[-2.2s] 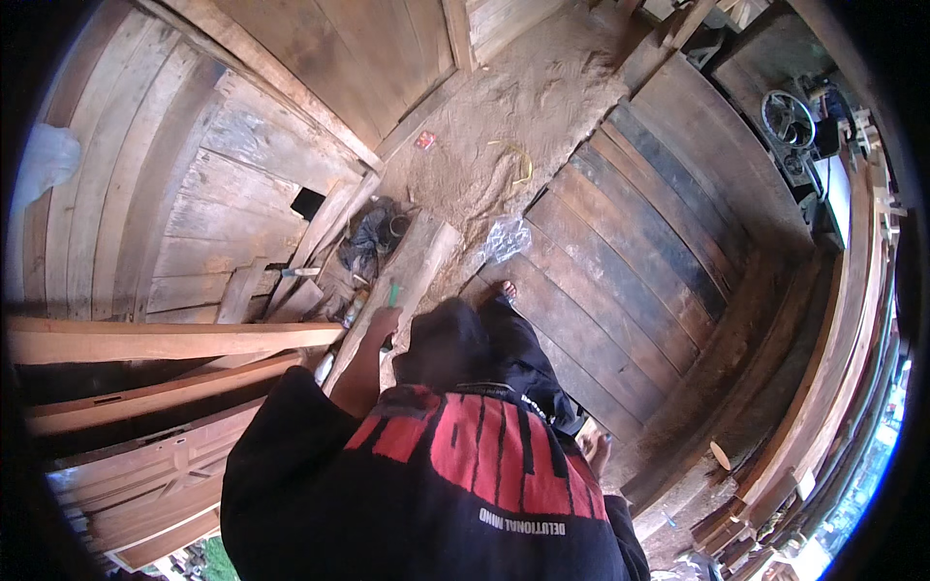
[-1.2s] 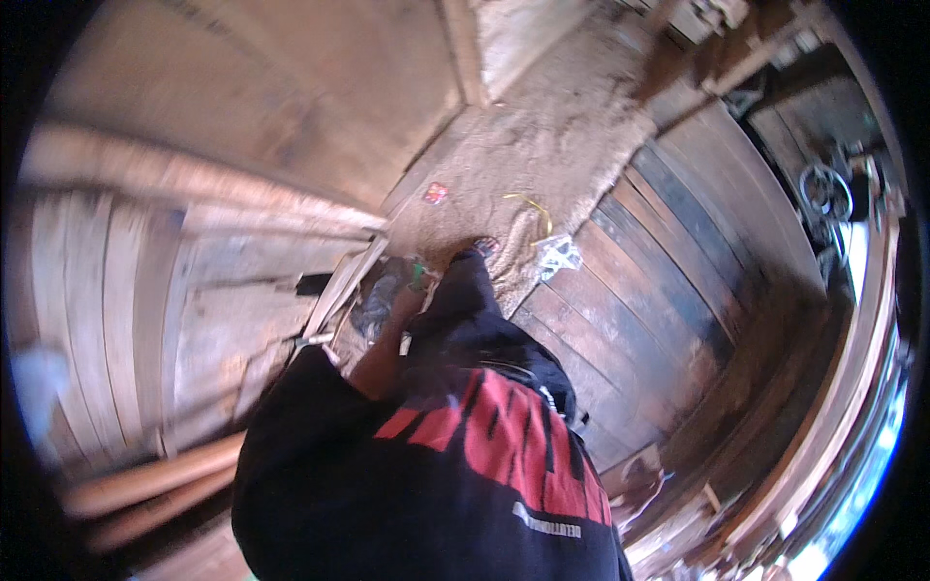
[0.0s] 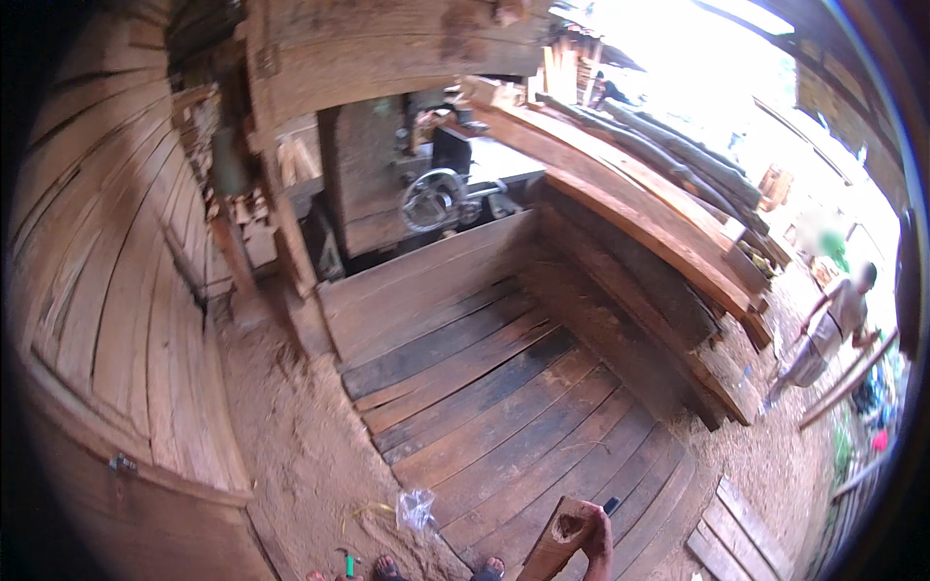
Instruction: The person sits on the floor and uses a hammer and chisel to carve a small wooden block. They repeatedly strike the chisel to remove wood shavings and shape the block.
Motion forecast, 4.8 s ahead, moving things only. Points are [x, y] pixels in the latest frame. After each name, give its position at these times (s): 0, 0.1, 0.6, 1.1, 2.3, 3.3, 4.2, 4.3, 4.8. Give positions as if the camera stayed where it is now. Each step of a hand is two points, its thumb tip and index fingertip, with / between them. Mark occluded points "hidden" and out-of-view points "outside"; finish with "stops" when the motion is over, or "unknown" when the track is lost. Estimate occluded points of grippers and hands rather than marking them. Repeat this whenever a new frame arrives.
claw hammer with green and black handle: [350, 566] [348, 555] [388, 525] [397, 501] [377, 537] [351, 539] [336, 542] stops
chisel with blue handle: [607, 510] [606, 511] [507, 524] [456, 533] [435, 535] [441, 537] [438, 535] [434, 537] [429, 545]
wedge-shaped wooden block with carved hole: [559, 539] [558, 538] [477, 539] [439, 550] [425, 551] [431, 552] [430, 554] [433, 555] [438, 558]
left hand: [379, 556]/[369, 557] [385, 543]/[375, 544] [397, 530]/[393, 532] [403, 506]/[399, 510] [378, 539]/[382, 540] [350, 539]/[355, 541] unknown
right hand: [601, 509]/[582, 505] [598, 512]/[583, 506] [492, 524]/[492, 520] [444, 531]/[443, 529] [429, 545]/[429, 533] [431, 544]/[433, 533] [438, 539]/[435, 534] [437, 537]/[434, 533] [428, 547]/[421, 542]

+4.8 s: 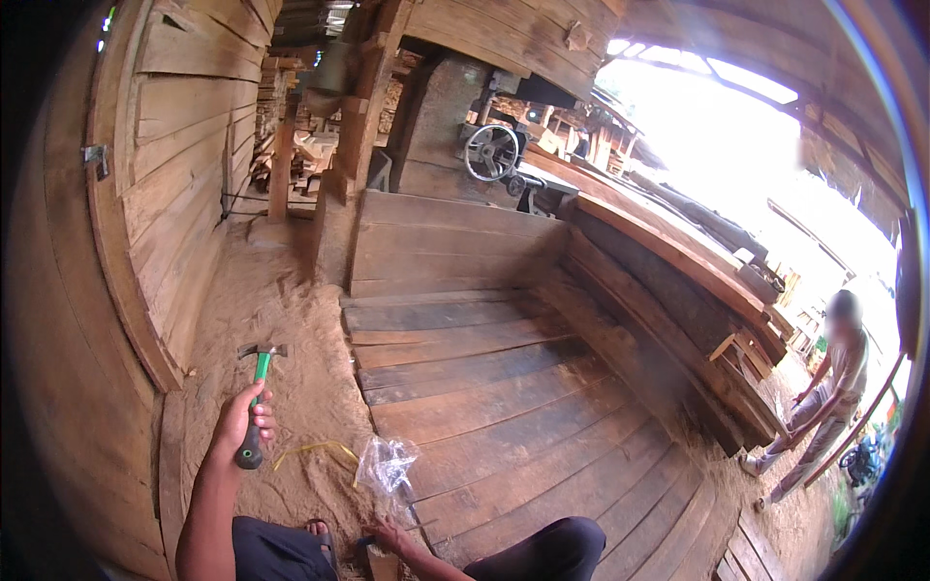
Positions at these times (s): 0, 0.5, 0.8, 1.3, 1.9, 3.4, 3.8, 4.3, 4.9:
claw hammer with green and black handle: [257, 394] [244, 389] [254, 383] [251, 397] [271, 405] [247, 420] [247, 413] [244, 407] [247, 415]
chisel with blue handle: [373, 537] [387, 533] [408, 560] [410, 543] [451, 553] [403, 563] [422, 530] [426, 515] [422, 505]
wedge-shaped wooden block with carved hole: [382, 561] [398, 566] outside outside [424, 580] [380, 557] [395, 526] [401, 511] [393, 509]
left hand: [257, 381]/[264, 397] [239, 372]/[250, 389] [240, 369]/[256, 380] [249, 380]/[254, 397] [279, 391]/[282, 407] [258, 391]/[263, 407] stops
right hand: [372, 540]/[362, 531] [391, 531]/[391, 528] [414, 554]/[416, 552] [389, 554]/[395, 556] [435, 568]/[436, 563] [401, 573]/[404, 565] [415, 538]/[420, 530] [415, 522]/[427, 519] [414, 510]/[417, 505]

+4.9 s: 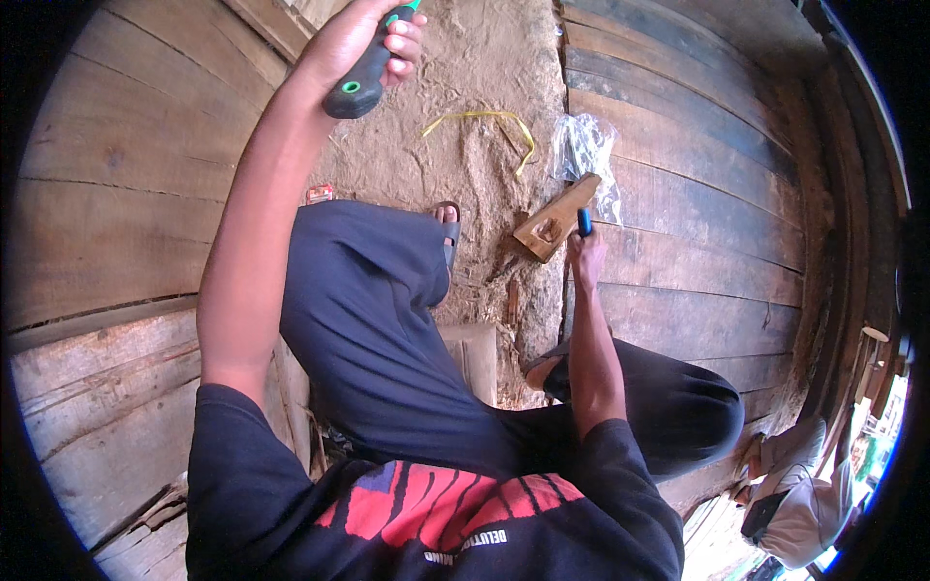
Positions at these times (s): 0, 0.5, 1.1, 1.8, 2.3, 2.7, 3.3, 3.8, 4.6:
claw hammer with green and black handle: [387, 38] [400, 18] [401, 8] [388, 7] outside outside [540, 105] [537, 138] [505, 172]
chisel with blue handle: [586, 229] [575, 229] [576, 256] [579, 236] [787, 174] [660, 146] [572, 199] [562, 202] [561, 202]
left hand: outside/[418, 19] outside/[432, 13] outside/[437, 3] outside outside [573, 2]/[571, 10] [541, 127]/[534, 125] [543, 156]/[516, 156] [499, 188]/[503, 170]
right hand: [575, 232]/[581, 227] [551, 240]/[538, 214] [552, 265]/[575, 228] [559, 228]/[602, 227] [778, 137]/[769, 137] [647, 127]/[641, 131] [565, 184]/[571, 169] [551, 200]/[562, 172] [555, 201]/[559, 183]

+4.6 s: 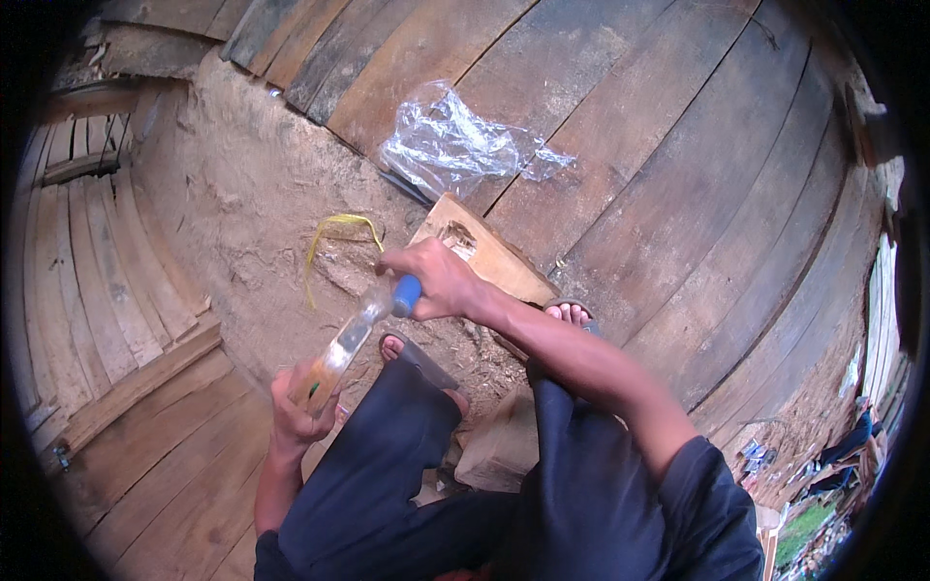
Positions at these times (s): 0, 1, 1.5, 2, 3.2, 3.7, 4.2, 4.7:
claw hammer with green and black handle: [328, 369] [312, 365] [309, 368] [286, 377] [310, 417] [350, 382] [350, 373] [345, 370]
chisel with blue handle: [411, 288] [387, 281] [409, 270] [392, 298] [402, 294] [412, 291] [405, 287] [406, 286]
left hand: [340, 389]/[325, 371] [324, 377]/[325, 374] [327, 379]/[325, 379] [309, 402]/[312, 386] [333, 385]/[331, 382] [352, 405]/[336, 393] [346, 394]/[333, 398] [351, 395]/[335, 393]
right hand: [405, 297]/[388, 276] [391, 288]/[388, 276] [410, 280]/[404, 266] [393, 308]/[395, 287] [401, 304]/[407, 284] stops

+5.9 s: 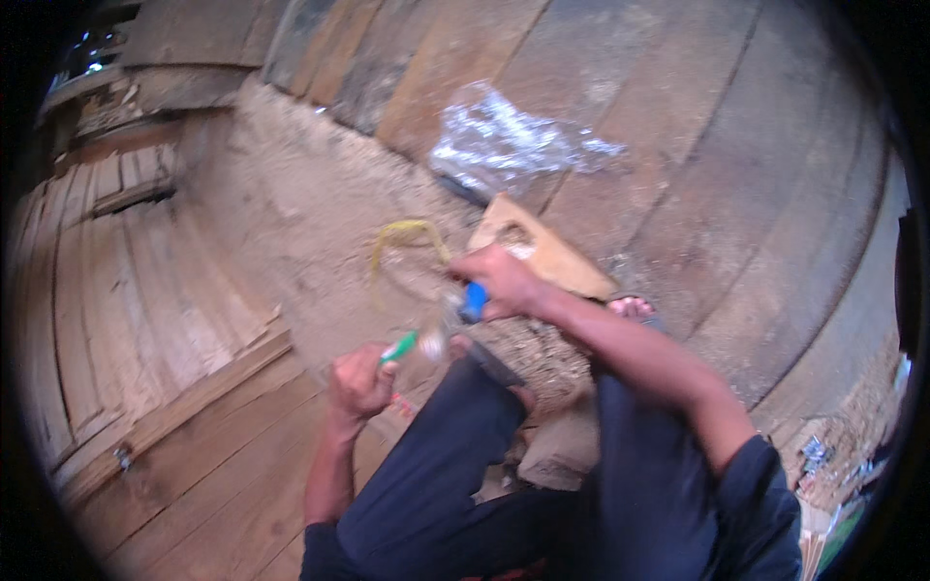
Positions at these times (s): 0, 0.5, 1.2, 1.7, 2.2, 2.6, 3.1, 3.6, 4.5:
claw hammer with green and black handle: [403, 347] [434, 343] [382, 426] [395, 395] [405, 383] [387, 410] [377, 384] [375, 383] [363, 387]
left hand: [397, 364]/[385, 361] [435, 360]/[424, 341] [404, 397]/[388, 394] [408, 390]/[397, 383] [412, 391]/[400, 384] [416, 386]/[398, 383] [386, 389]/[384, 391] [389, 384]/[386, 389] [374, 389]/[381, 394]
right hand: [469, 300]/[462, 279] [456, 290]/[445, 269] [458, 302]/[454, 287] [461, 299]/[454, 283] [460, 302]/[454, 285] [469, 300]/[462, 281] [456, 316]/[456, 292] [462, 304]/[467, 286] [461, 302]/[464, 284]

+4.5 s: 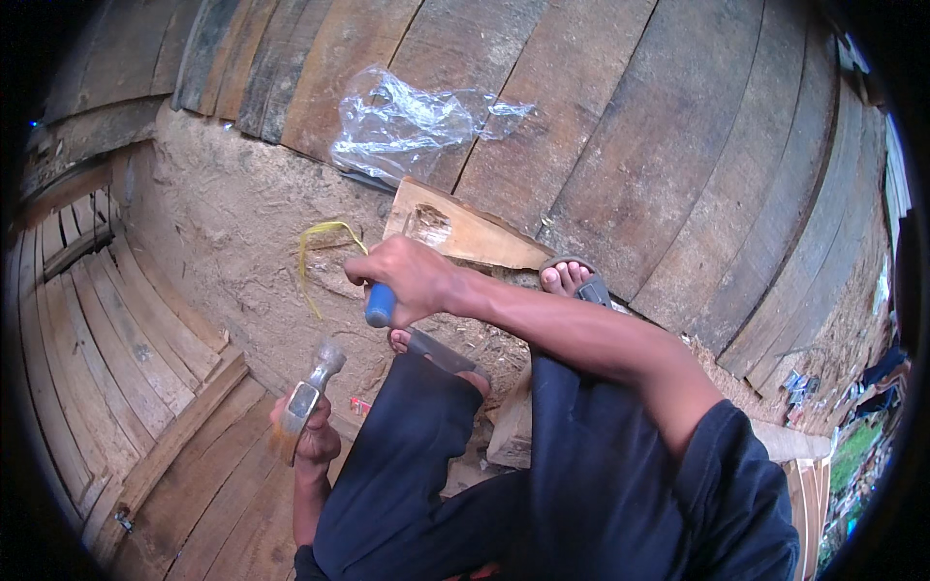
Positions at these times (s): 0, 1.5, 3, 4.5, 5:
claw hammer with green and black handle: [304, 405] [346, 425] [245, 265] [284, 263] [311, 236]
chisel with blue handle: [384, 296] [390, 286] [420, 172] [429, 180] [426, 173]
left hand: [312, 406]/[325, 408] [357, 391]/[343, 391] [248, 297]/[253, 251] [290, 287]/[275, 247] [309, 250]/[303, 220]
right hand: [380, 301]/[378, 282] [386, 293]/[380, 273] [376, 169]/[394, 174] [383, 181]/[398, 178] [380, 170]/[393, 168]

